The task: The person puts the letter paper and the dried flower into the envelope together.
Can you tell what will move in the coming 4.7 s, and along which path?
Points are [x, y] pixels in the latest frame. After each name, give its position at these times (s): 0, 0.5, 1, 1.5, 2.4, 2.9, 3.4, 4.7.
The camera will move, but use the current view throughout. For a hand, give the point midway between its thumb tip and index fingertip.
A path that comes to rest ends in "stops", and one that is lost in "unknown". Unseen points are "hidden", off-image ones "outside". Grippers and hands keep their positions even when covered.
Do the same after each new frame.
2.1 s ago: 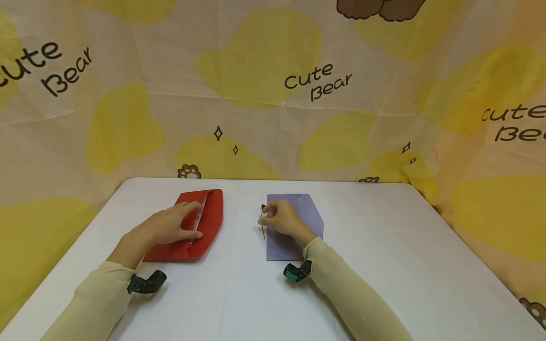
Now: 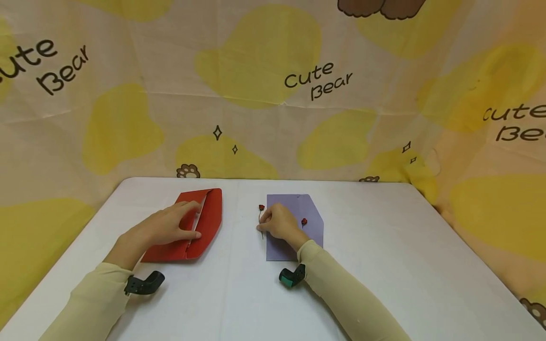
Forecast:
dried red flower with thin stem: [259, 219] [253, 222] [250, 222] [250, 221] [246, 214] [242, 211] [235, 211] [214, 215]
right hand: [255, 228] [256, 229] [257, 230] [258, 229] [252, 223] [245, 222] [234, 221] [210, 219]

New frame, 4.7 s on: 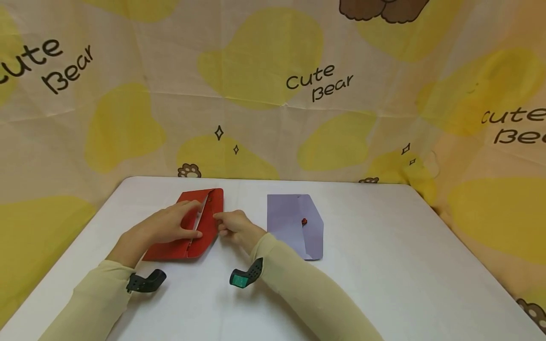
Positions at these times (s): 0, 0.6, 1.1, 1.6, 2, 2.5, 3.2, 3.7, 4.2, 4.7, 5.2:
right hand: [212, 218] [212, 222] [205, 225] [205, 227] [203, 227] [201, 227] [202, 224] [216, 216] [225, 214] [236, 212] [239, 212]

